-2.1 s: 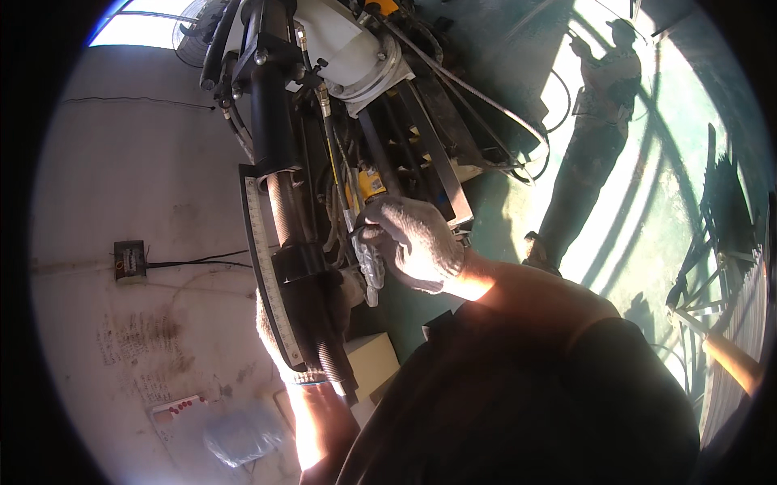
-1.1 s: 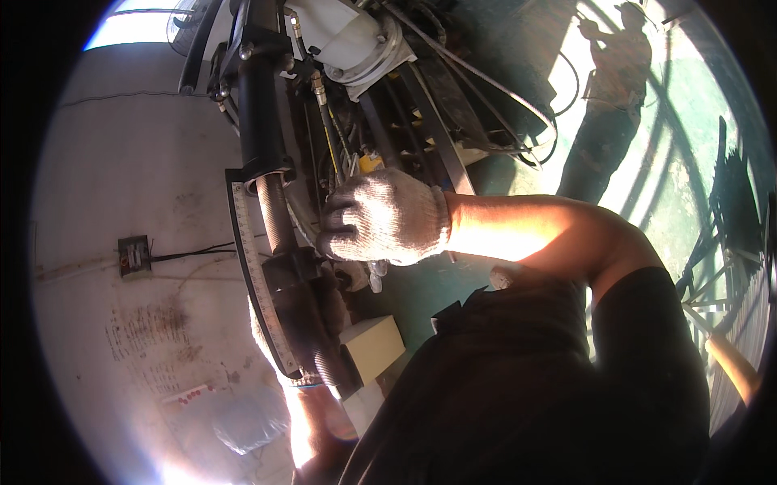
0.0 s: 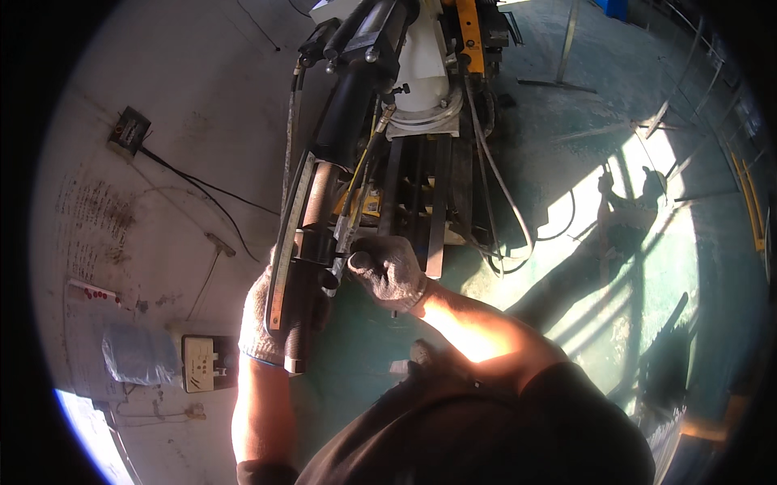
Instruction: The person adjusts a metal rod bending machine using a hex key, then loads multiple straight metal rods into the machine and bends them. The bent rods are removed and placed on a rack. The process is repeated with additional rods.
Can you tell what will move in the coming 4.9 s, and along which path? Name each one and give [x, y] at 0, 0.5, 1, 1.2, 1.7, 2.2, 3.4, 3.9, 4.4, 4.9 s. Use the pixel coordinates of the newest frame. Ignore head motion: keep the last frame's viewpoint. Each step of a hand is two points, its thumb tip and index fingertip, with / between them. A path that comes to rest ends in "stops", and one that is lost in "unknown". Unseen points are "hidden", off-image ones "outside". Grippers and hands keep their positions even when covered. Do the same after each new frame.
metal hex key: [345, 256] [348, 268] [411, 248] [449, 246] [551, 174] outside hidden hidden hidden hidden
left hand: [299, 257]/[313, 259] [284, 303]/[305, 316] [273, 339]/[279, 334] [255, 352]/[268, 349] [529, 217]/[527, 223] outside [555, 109]/[552, 111] [684, 260]/[679, 264] unknown
right hand: [347, 258]/[359, 266] [353, 270]/[370, 274] [418, 250]/[417, 256] [463, 240]/[459, 249] [541, 149]/[537, 153] [571, 55]/[563, 55] [569, 91]/[568, 94] [603, 175]/[599, 177] [685, 315]/[673, 322] [649, 433]/[631, 445]

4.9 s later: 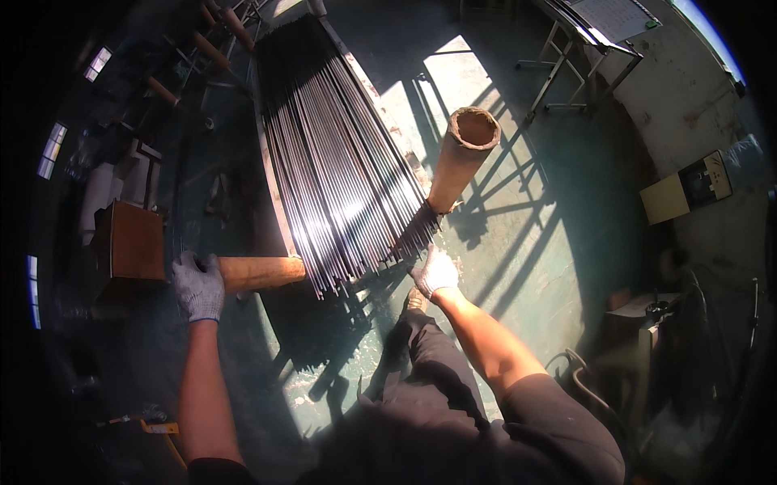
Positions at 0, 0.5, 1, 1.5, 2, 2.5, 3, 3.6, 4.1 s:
bundle of dark metal rods: hidden hidden [348, 145] [348, 153] [390, 295] [534, 474] outside outside outside
left hand: [208, 255]/[198, 256] [207, 241]/[195, 250] [207, 242]/[198, 251] [255, 252]/[237, 244] [393, 269]/[399, 284] [552, 387]/[549, 400] [648, 479]/[648, 477] [680, 441]/[679, 436] [665, 455]/[668, 450]
right hand: [411, 269]/[431, 248] [389, 240]/[403, 239] [386, 237]/[392, 244] [410, 296]/[425, 308] [441, 481]/outside outside outside outside outside

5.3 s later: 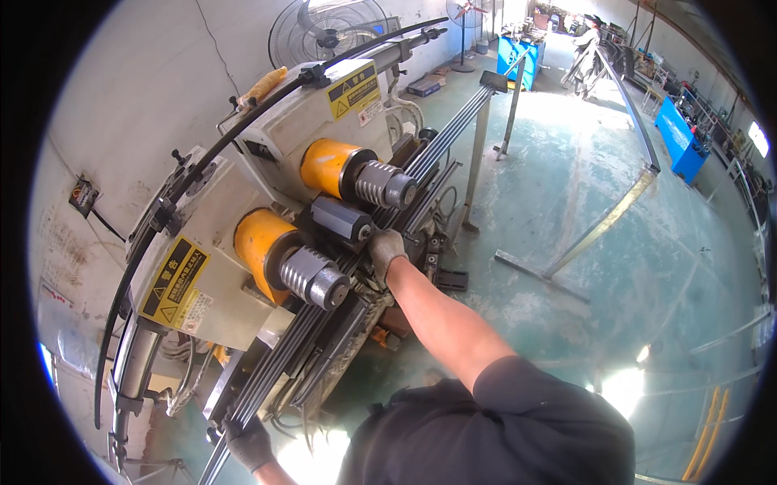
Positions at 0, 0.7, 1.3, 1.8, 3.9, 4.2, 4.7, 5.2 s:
bundle of dark metal rods: [352, 256] [360, 257] [360, 260] [285, 341] [364, 252] [364, 252] [352, 251] [346, 259]
left hand: [226, 419]/[228, 407] [251, 420]/[240, 412] [243, 412]/[250, 394] [220, 467]/[216, 462] [315, 419]/[312, 420] [309, 423]/[307, 420] [236, 430]/[219, 423] [119, 432]/[114, 416]
right hand: [361, 234]/[357, 233] [374, 217]/[367, 237] [386, 243]/[383, 246] [448, 345]/[449, 352] [463, 344]/[471, 343] [488, 310]/[495, 312] [439, 147]/[451, 135] [416, 85]/[452, 53]

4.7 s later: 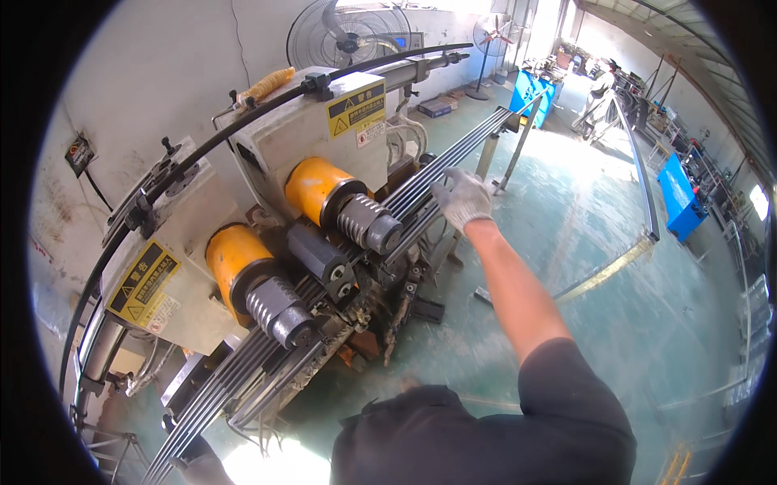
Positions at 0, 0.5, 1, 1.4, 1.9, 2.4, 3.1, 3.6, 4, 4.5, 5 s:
bundle of dark metal rods: [327, 280] [320, 285] [325, 291] [330, 294] [324, 287] [324, 288] [325, 285] [322, 290] [325, 288] [330, 291] [415, 267]
left hand: [191, 433]/[174, 423] [81, 417]/[77, 399] unknown
right hand: [436, 186]/[451, 174] [424, 115]/[469, 85] [413, 13]/[404, 28] [326, 15]/[337, 26] [319, 17]/[329, 30] [315, 17]/[326, 29] [334, 35]/[342, 45] [341, 49]/[340, 47] [343, 28]/[359, 33] [347, 42]/[351, 54] [427, 58]/[436, 65]

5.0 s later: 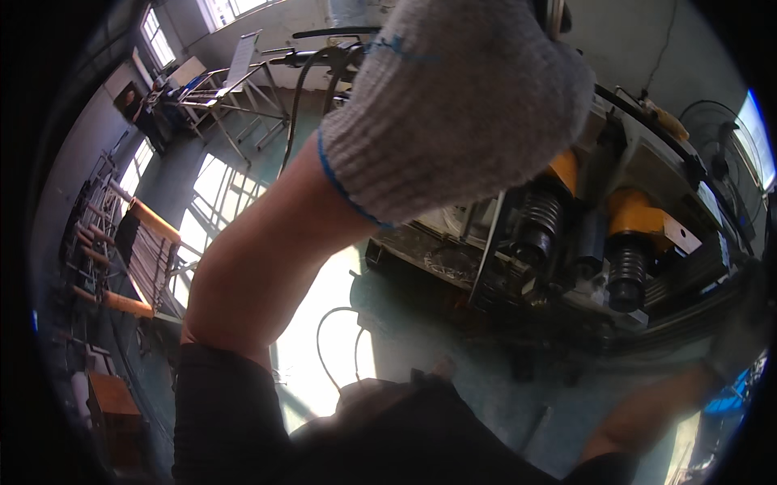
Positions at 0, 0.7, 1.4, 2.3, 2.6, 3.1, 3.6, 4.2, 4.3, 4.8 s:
bundle of dark metal rods: [583, 339] [199, 395] [137, 368] [102, 358] [104, 348] [118, 317] [130, 291] [133, 287] stops
single U-shaped metal rod: hidden hidden hidden hidden hidden hidden hidden hidden [129, 283] [112, 279]
left hand: [515, 86]/[497, 72] [164, 350]/[158, 343] [120, 389]/[122, 392] [96, 367]/[97, 367] [98, 348]/[98, 347] [111, 302]/[112, 300] [125, 279]/[126, 278] [127, 280]/[129, 280] [126, 278]/[128, 279] [109, 274]/[110, 276]
right hand: [759, 258]/[755, 268] [251, 308]/[260, 296] [133, 322]/[133, 322] [91, 303]/[92, 304] [98, 282]/[100, 284] [126, 283]/[130, 284] [144, 262]/[148, 263] [148, 261]/[152, 256] [147, 259]/[150, 256] [124, 250]/[126, 248]

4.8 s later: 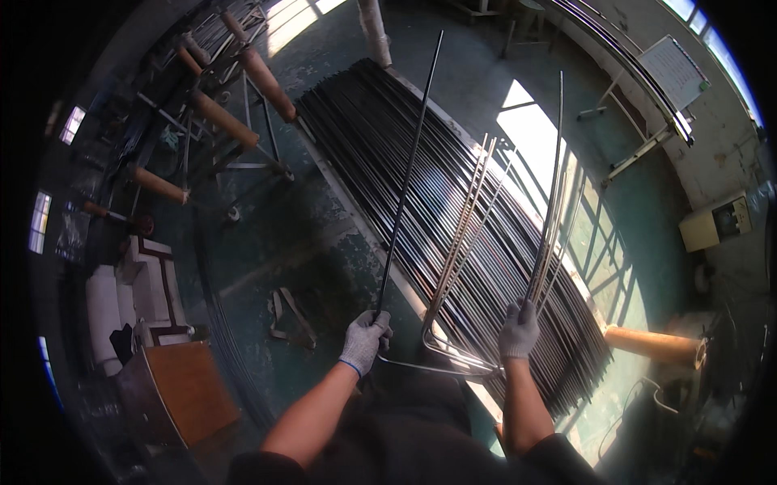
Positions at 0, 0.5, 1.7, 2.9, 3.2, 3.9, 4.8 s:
single U-shaped metal rod: [435, 370] [272, 422] [174, 416] [174, 411] [170, 411] [166, 438] [176, 412]
left hand: [384, 317]/[385, 322] [227, 410]/[232, 413] [183, 442]/[183, 442] [181, 427]/[180, 425] [176, 426]/[176, 425] [150, 458]/[152, 456] [183, 428]/[183, 427]
right hand: [512, 304]/[518, 300] [260, 369]/[264, 357] [153, 390]/[158, 385] [163, 388]/[161, 381] [158, 391]/[159, 386] [167, 416]/[171, 415] [161, 387]/[161, 382]

